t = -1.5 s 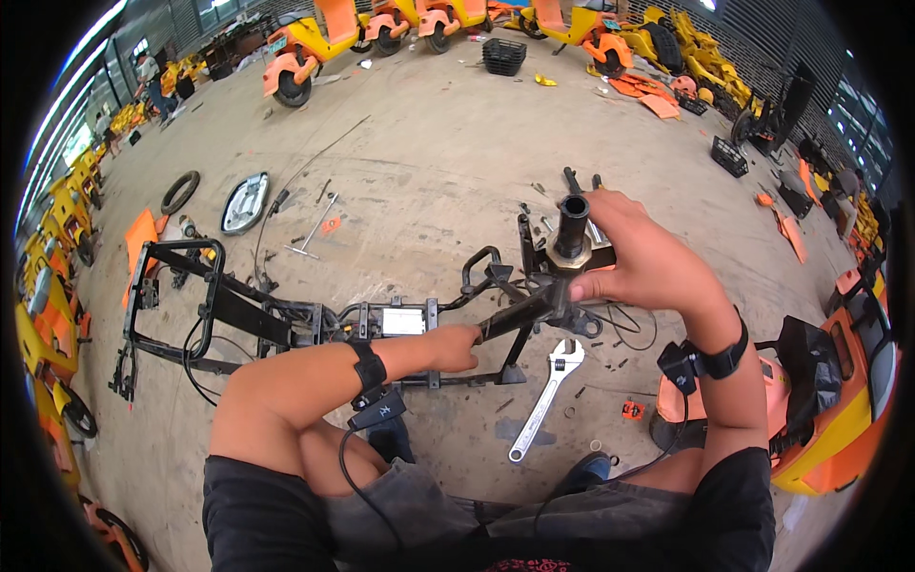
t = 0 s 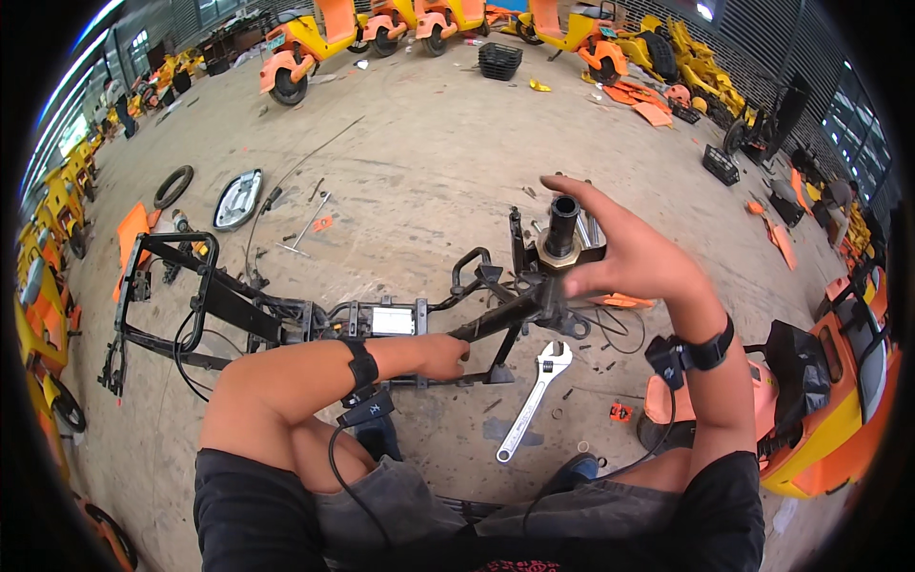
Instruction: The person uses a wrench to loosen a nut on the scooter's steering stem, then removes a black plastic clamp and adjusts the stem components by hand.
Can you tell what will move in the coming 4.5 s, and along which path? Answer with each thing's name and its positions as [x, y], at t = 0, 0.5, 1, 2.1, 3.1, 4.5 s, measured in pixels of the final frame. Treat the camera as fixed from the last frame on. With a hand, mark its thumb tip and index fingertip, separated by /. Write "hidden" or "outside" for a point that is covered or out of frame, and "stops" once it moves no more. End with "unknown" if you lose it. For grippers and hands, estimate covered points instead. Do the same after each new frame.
left hand: [458, 372]/[461, 359] [459, 373]/[462, 362] [464, 378]/[466, 368] [457, 380]/[457, 373] [454, 381]/[456, 375] [452, 383]/[455, 381]
right hand: [559, 289]/[549, 190] [578, 278]/[534, 203] [557, 274]/[563, 191] [572, 274]/[541, 196] [554, 274]/[550, 189] [552, 273]/[572, 196]

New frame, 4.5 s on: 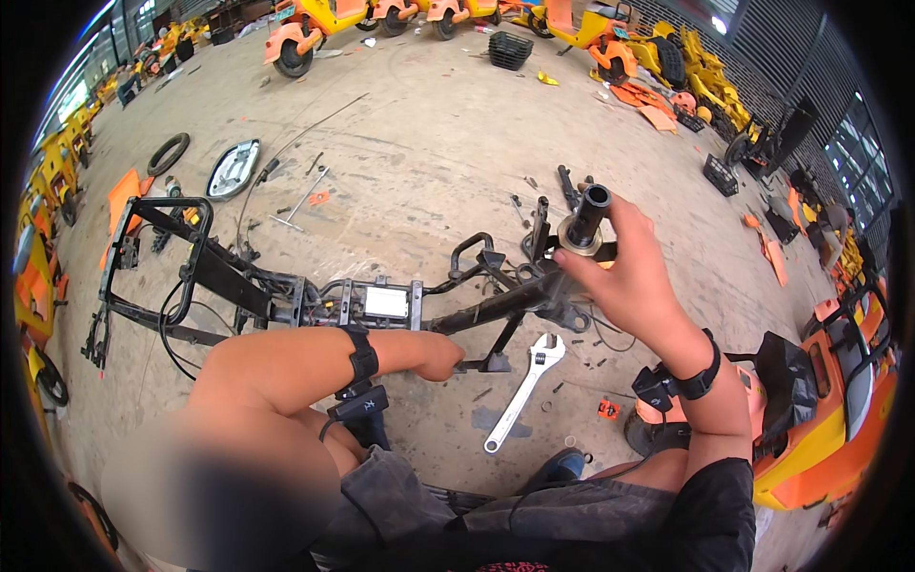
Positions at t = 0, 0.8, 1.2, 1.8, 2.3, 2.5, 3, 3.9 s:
right hand: [564, 263]/[592, 187] [560, 260]/[592, 181] [576, 266]/[581, 185] [564, 264]/[600, 173] [558, 258]/[592, 182] [561, 258]/[592, 179] [583, 272]/[575, 174] [575, 257]/[600, 188]

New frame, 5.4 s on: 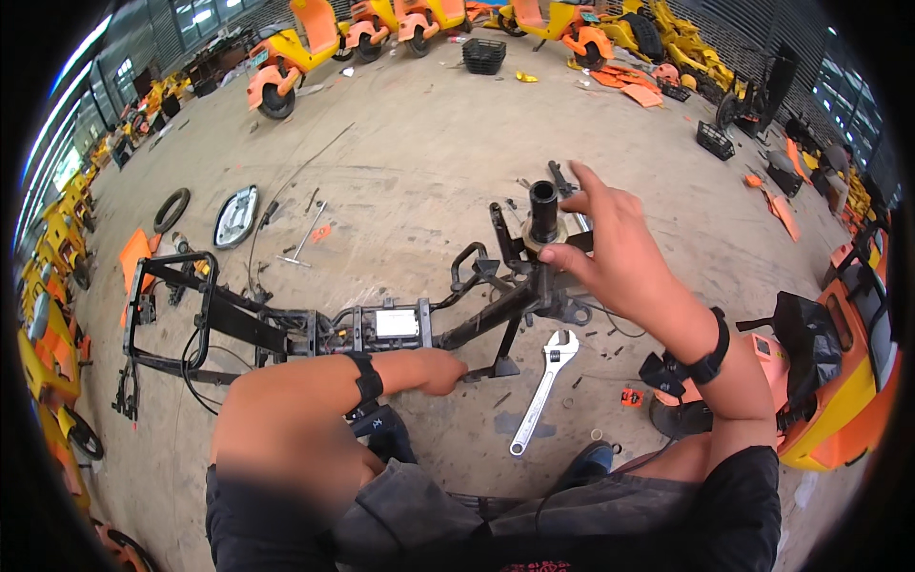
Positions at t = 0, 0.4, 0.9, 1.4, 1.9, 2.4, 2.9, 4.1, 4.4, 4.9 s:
left hand: [451, 383]/[455, 379] [453, 384]/[458, 379] [473, 337]/[478, 336] [525, 280]/[506, 205] [533, 258]/[516, 199] [522, 260]/[518, 211] [528, 267]/[517, 208] [518, 264]/[500, 209] [530, 281]/[508, 217] [541, 301]/[515, 223]
right hand: [548, 257]/[571, 168] [534, 255]/[563, 171] [547, 263]/[534, 174] [544, 263]/[559, 180] [554, 266]/[543, 172] [544, 260]/[552, 186] [556, 259]/[542, 172] [538, 262]/[556, 184] [565, 259]/[535, 172] [540, 260]/[560, 178]

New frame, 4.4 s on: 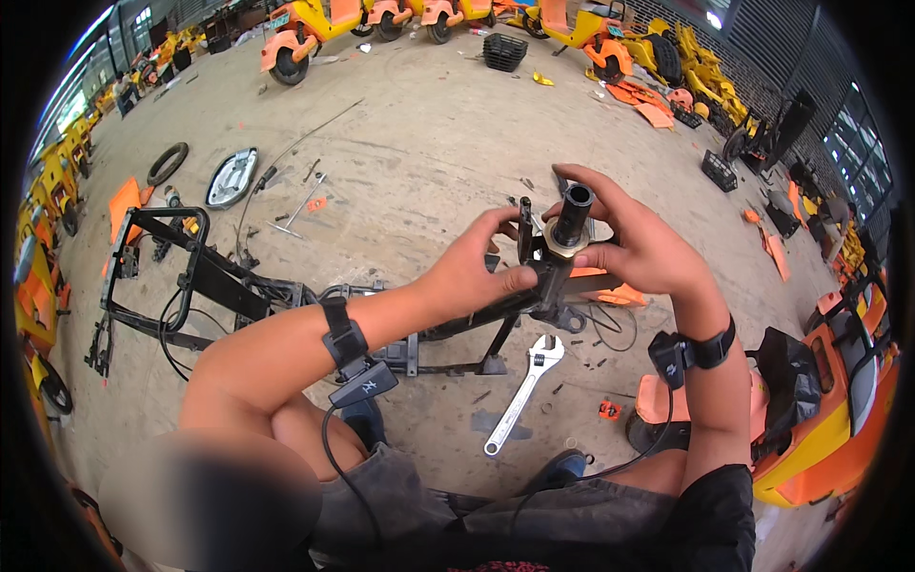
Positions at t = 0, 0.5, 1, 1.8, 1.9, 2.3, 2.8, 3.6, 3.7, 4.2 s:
large brass-colored hex nut: [566, 239] [561, 239] [561, 239] [560, 240] [562, 241] [561, 238] [532, 224] [529, 215] stops
left hand: [538, 282]/[519, 215] [546, 304]/[525, 221] [550, 304]/[528, 223] [540, 290]/[522, 214] [541, 292]/[527, 215] [543, 288]/[525, 204] [550, 257]/[519, 177] [549, 256]/[515, 160] [553, 252]/[518, 158] [562, 248]/[522, 162]
right hand: [577, 264]/[559, 173] [551, 262]/[582, 183] [570, 270]/[564, 164] [574, 268]/[562, 165] [573, 274]/[568, 165] [565, 259]/[574, 180] [590, 160]/[576, 149] [593, 178]/[581, 162] [595, 180]/[583, 165] [600, 169]/[590, 158]

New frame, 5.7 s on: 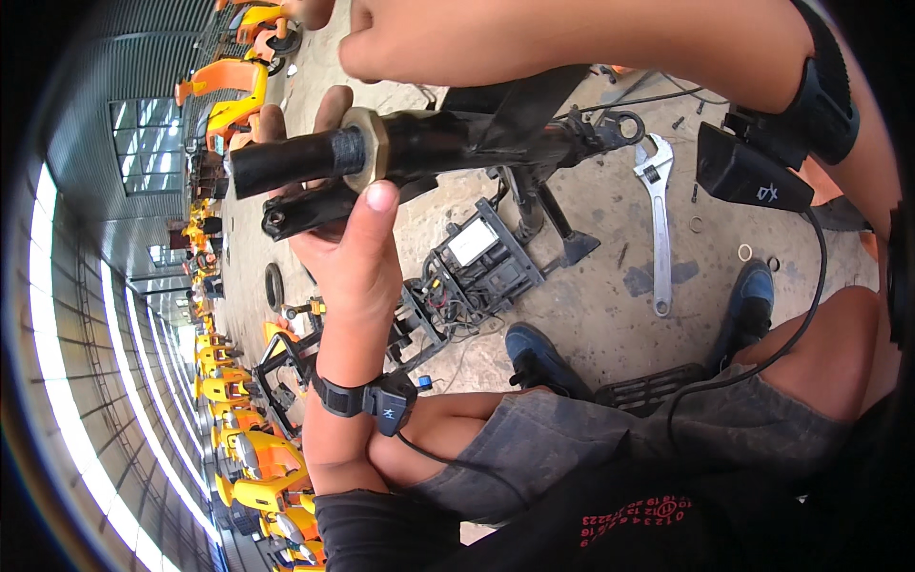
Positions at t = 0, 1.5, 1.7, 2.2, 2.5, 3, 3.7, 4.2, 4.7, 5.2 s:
large brass-colored hex nut: [366, 149] [375, 164] [383, 160] [395, 155] [386, 151] [395, 140] [399, 137] [396, 140] [383, 150] [392, 143]
left hand: [392, 184]/[266, 114] [387, 195]/[323, 130] [407, 189]/[323, 135] [430, 189]/[335, 134] [432, 199]/[321, 91] [451, 162]/[331, 116] [450, 154]/[347, 137] [446, 171]/[344, 84] [419, 181]/[301, 105] [442, 155]/[329, 108]
right hand: [357, 55]/[376, 48] [372, 67]/[348, 38] [375, 69]/[353, 41] [372, 64]/[356, 31] [377, 56]/[359, 27] [381, 52]/[368, 26] [382, 53]/[369, 27] [378, 52]/[366, 27] [382, 54]/[361, 33] [383, 54]/[371, 34]

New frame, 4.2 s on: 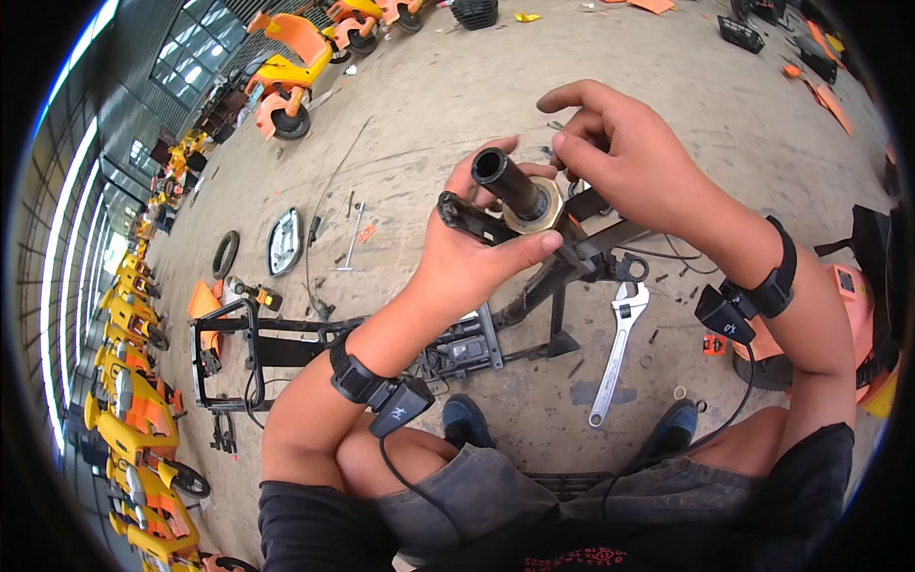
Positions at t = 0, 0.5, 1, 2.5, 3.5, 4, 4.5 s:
left hand: [563, 246]/[510, 140] [556, 245]/[473, 130] [568, 235]/[484, 146] [548, 248]/[488, 160] [548, 243]/[495, 146] [553, 245]/[498, 152] [556, 243]/[490, 167]

